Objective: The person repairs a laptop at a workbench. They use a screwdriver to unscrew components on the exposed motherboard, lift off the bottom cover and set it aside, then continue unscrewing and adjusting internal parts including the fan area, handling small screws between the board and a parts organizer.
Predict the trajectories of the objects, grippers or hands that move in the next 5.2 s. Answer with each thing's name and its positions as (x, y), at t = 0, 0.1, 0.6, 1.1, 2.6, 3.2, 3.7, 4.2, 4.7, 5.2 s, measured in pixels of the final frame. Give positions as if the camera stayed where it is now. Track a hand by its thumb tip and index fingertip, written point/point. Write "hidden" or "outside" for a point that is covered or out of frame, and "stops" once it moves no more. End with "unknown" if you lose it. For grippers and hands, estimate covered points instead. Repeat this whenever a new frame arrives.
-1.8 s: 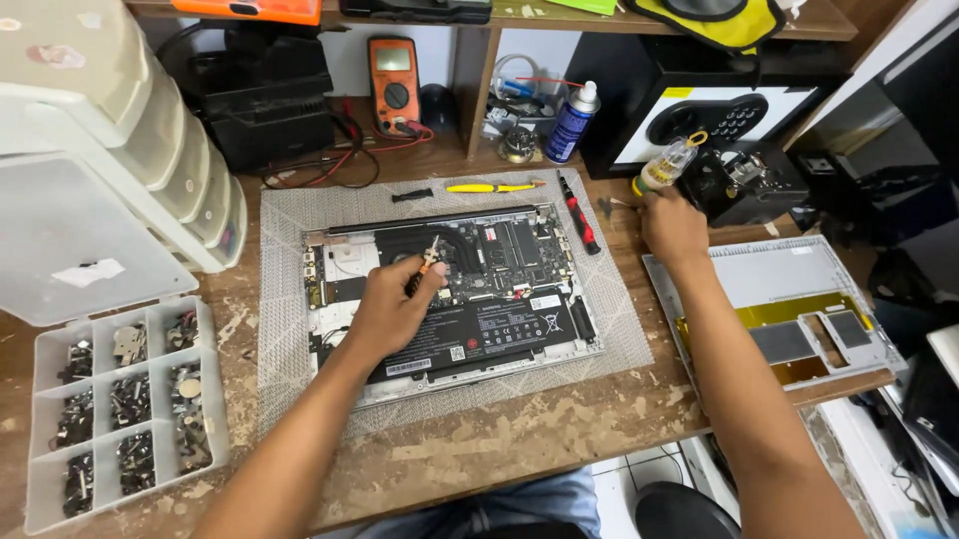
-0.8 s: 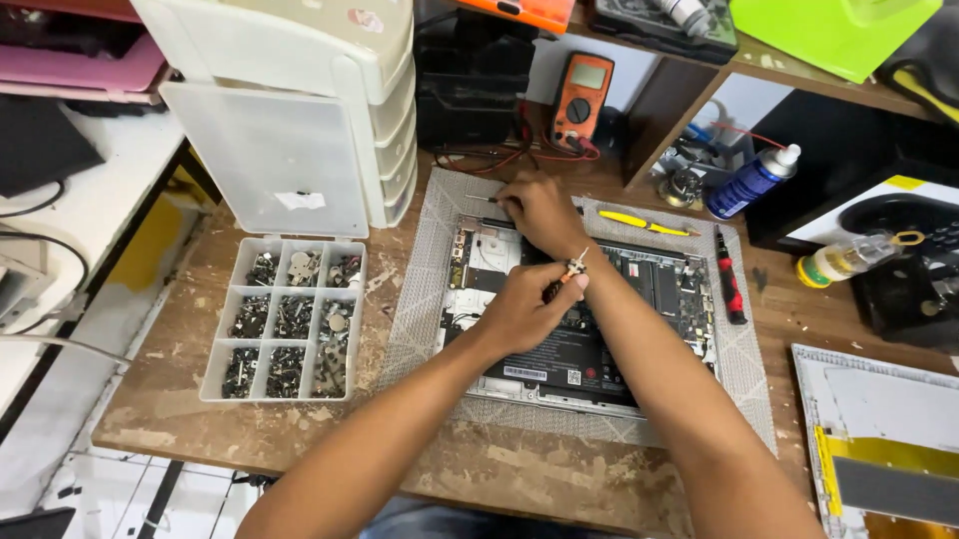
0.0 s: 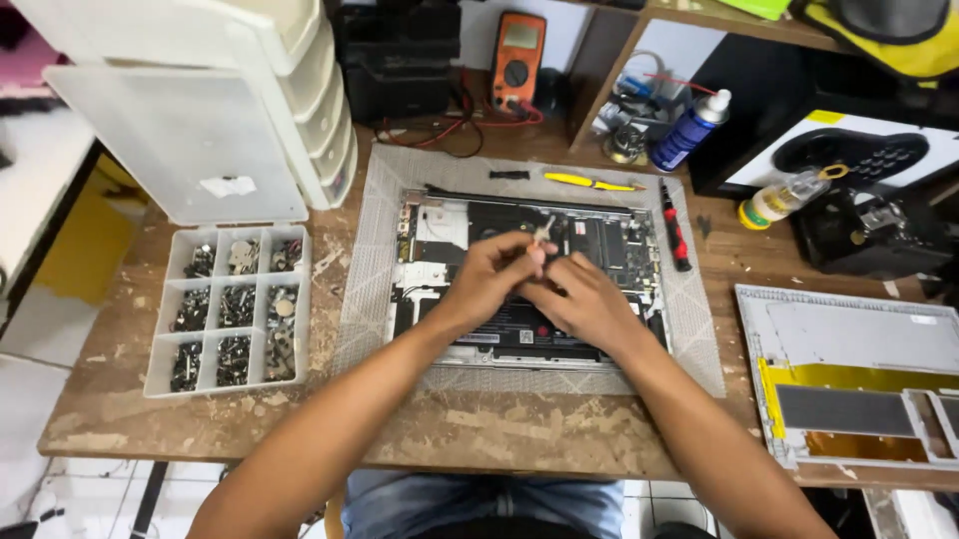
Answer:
orange and black screwdriver: (536, 255) (534, 261) (566, 281) (593, 272) (622, 240) (616, 242) (654, 224) (674, 215) (667, 221) (647, 224)
left hand: (545, 252)/(555, 248) (539, 241)/(552, 244) (512, 233)/(509, 241) (415, 179)/(414, 178) (443, 197)/(450, 198) (450, 202)/(458, 193) (448, 204)/(457, 194) (449, 205)/(459, 188) (502, 246)/(517, 236) (551, 303)/(581, 250)
right hand: (535, 288)/(524, 288) (537, 279)/(516, 278) (555, 287)/(543, 266) (570, 267)/(563, 256) (602, 241)/(593, 232) (598, 244)/(588, 236) (641, 223)/(624, 225) (666, 209)/(648, 218) (652, 219)/(640, 228) (630, 233)/(631, 218)

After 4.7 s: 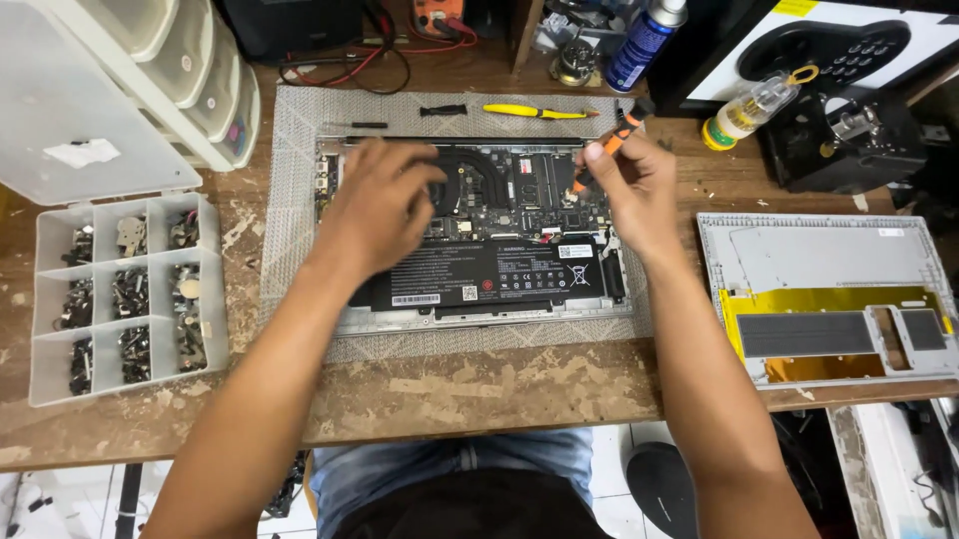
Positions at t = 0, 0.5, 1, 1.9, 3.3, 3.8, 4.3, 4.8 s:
orange and black screwdriver: (607, 150) (584, 156) (534, 182) (521, 194) (537, 187) (531, 215) (541, 220) (532, 208)
left hand: (425, 195)/(442, 183) (484, 256)/(510, 193) (453, 219)/(493, 209) (438, 235)/(447, 248) (492, 228)/(495, 206) (523, 250)/(532, 230) (543, 263)/(556, 241) (525, 250)/(536, 231)
right hand: (589, 149)/(579, 161) (565, 169)/(567, 150) (524, 197)/(560, 131) (506, 214)/(547, 169) (519, 205)/(578, 147) (656, 292)/(658, 250) (793, 309)/(824, 282) (745, 272)/(780, 242)

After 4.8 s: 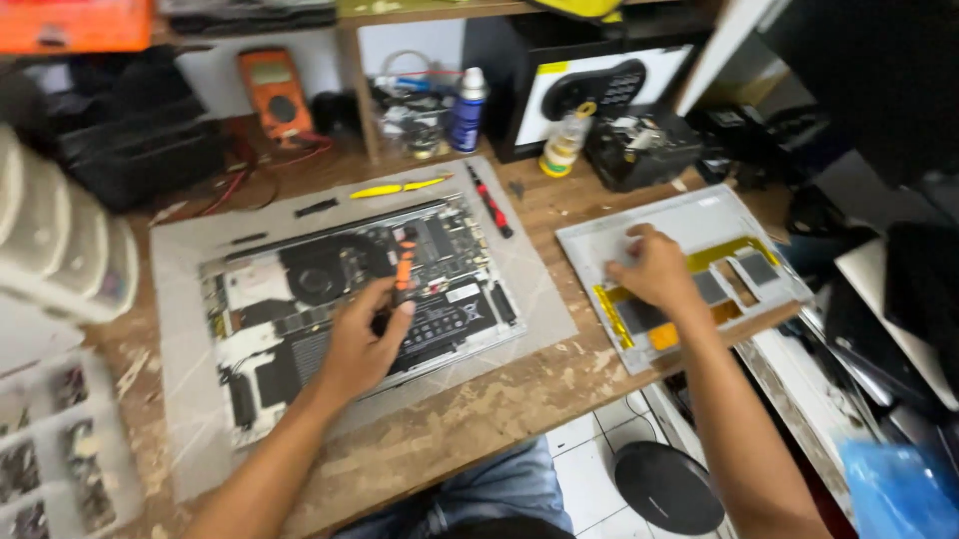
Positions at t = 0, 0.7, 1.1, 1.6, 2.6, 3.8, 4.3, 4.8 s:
orange and black screwdriver: (403, 269) (405, 269) (420, 278) (612, 289) (647, 278) (116, 208) (155, 255) (144, 254)
silver laptop bottom cover: (689, 273) (689, 273) (689, 273) (672, 274) (755, 259) (362, 247) (369, 281) (366, 282)
small gray rectangular plate: (629, 246) (572, 187) (581, 200) stops
left hand: (408, 306)/(413, 287) (409, 309)/(414, 288) (420, 317)/(423, 295) (598, 321)/(591, 315) (668, 272)/(659, 284) (187, 241)/(152, 256) (207, 272)/(175, 294) (203, 270)/(170, 290)
right hand: (611, 268)/(629, 236) (597, 180)/(571, 166) (703, 269)/(682, 251) (737, 327)/(724, 325) (841, 271)/(843, 270) (477, 186)/(492, 204) (470, 221)/(486, 234) (466, 225)/(480, 239)

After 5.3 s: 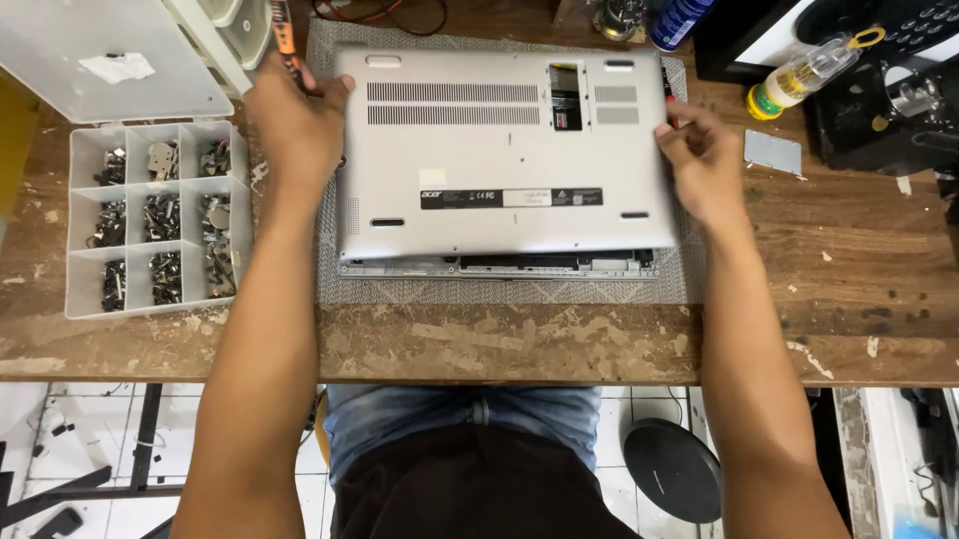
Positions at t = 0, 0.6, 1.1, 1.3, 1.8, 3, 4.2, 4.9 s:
orange and black screwdriver: (285, 37) (277, 46) (274, 25) (244, 17) (240, 16) (253, 36) (243, 73) (271, 32)
silver laptop bottom cover: (506, 150) (524, 114) (527, 72) (525, 59) (521, 51) (521, 49) (535, 49) (514, 111)
left hand: (345, 79)/(313, 88) (360, 64)/(309, 70) (359, 48)/(304, 43) (348, 18)/(293, 47) (346, 18)/(297, 53) (338, 24)/(293, 70) (326, 26)/(287, 95) (349, 45)/(325, 37)
right hand: (660, 127)/(664, 106) (704, 112)/(716, 92) (703, 91)/(724, 77) (704, 88)/(750, 52) (697, 90)/(731, 58) (696, 96)/(720, 65) (712, 91)/(742, 69) (686, 104)/(687, 123)

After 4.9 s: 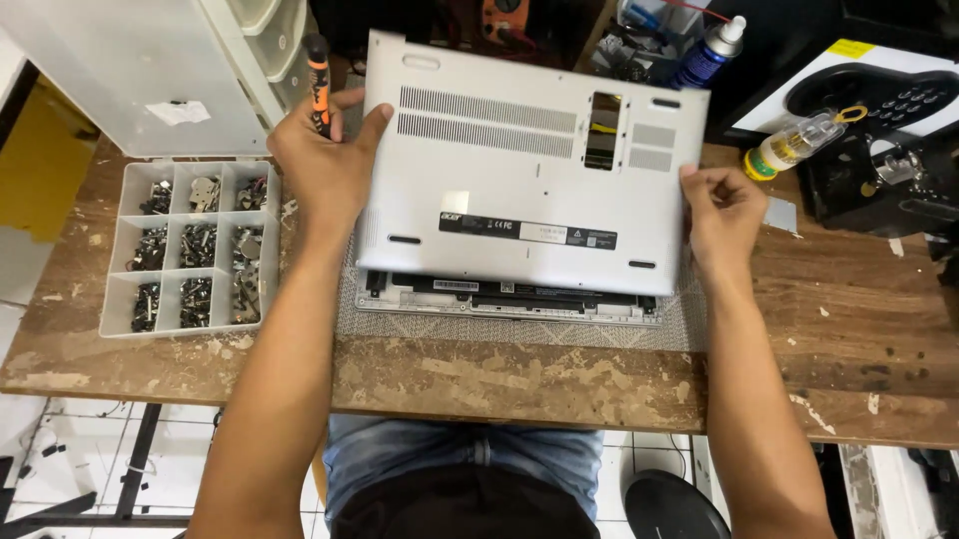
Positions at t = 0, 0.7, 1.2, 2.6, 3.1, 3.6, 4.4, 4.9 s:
orange and black screwdriver: (321, 93) (366, 119) (369, 125) (498, 206) (487, 198) (482, 199) (481, 151) (542, 157)
silver laptop bottom cover: (530, 168) (515, 220) (514, 222) hidden (946, 375) (800, 317) (819, 336) (819, 336)
left hand: (387, 106)/(367, 99) (388, 155)/(366, 169) (387, 155)/(366, 172) (551, 232)/(491, 251) (524, 229)/(488, 252) (517, 224)/(486, 243) (497, 198)/(494, 176) (508, 188)/(522, 160)
right hand: (688, 168)/(689, 184) (653, 196)/(663, 215) (651, 202)/(661, 220) unknown

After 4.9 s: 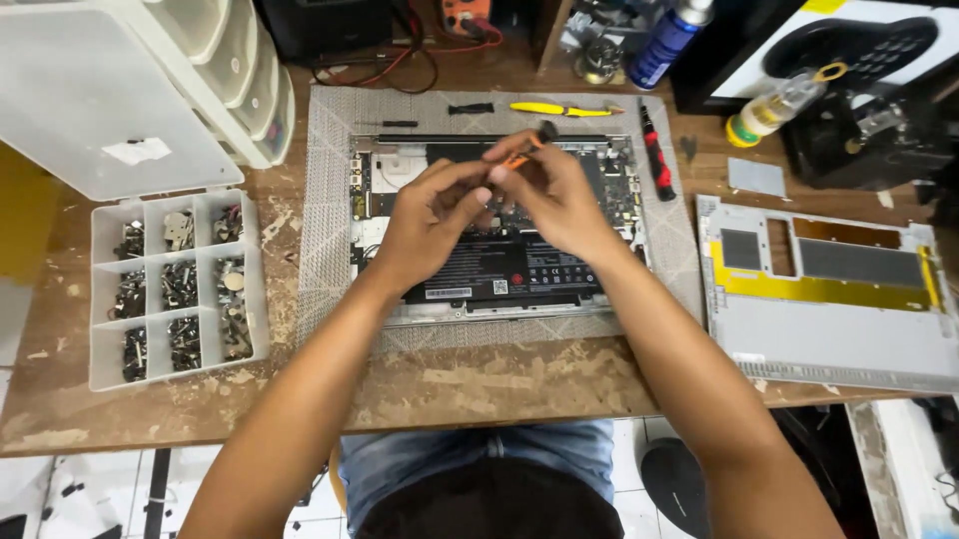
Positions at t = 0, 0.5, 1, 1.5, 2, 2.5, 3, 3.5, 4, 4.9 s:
orange and black screwdriver: (518, 156) (590, 167) (543, 187) (519, 198) (433, 206) (423, 206) (420, 207) (417, 209) (413, 205) (402, 193)
left hand: (488, 192)/(498, 162) (454, 192)/(477, 186) (407, 179)/(418, 177) (375, 241)/(379, 246) (377, 243)/(372, 238) (374, 238)/(370, 227) (371, 237)/(368, 225) (375, 237)/(369, 227) (378, 233)/(371, 227) (392, 163)/(407, 148)
right hand: (500, 171)/(492, 158) (577, 184)/(625, 118) (530, 207)/(580, 155) (504, 213)/(554, 169) (429, 217)/(462, 165) (419, 222)/(443, 172) (407, 222)/(435, 174) (406, 224)/(434, 178) (402, 229)/(424, 175) (417, 232)/(426, 155)

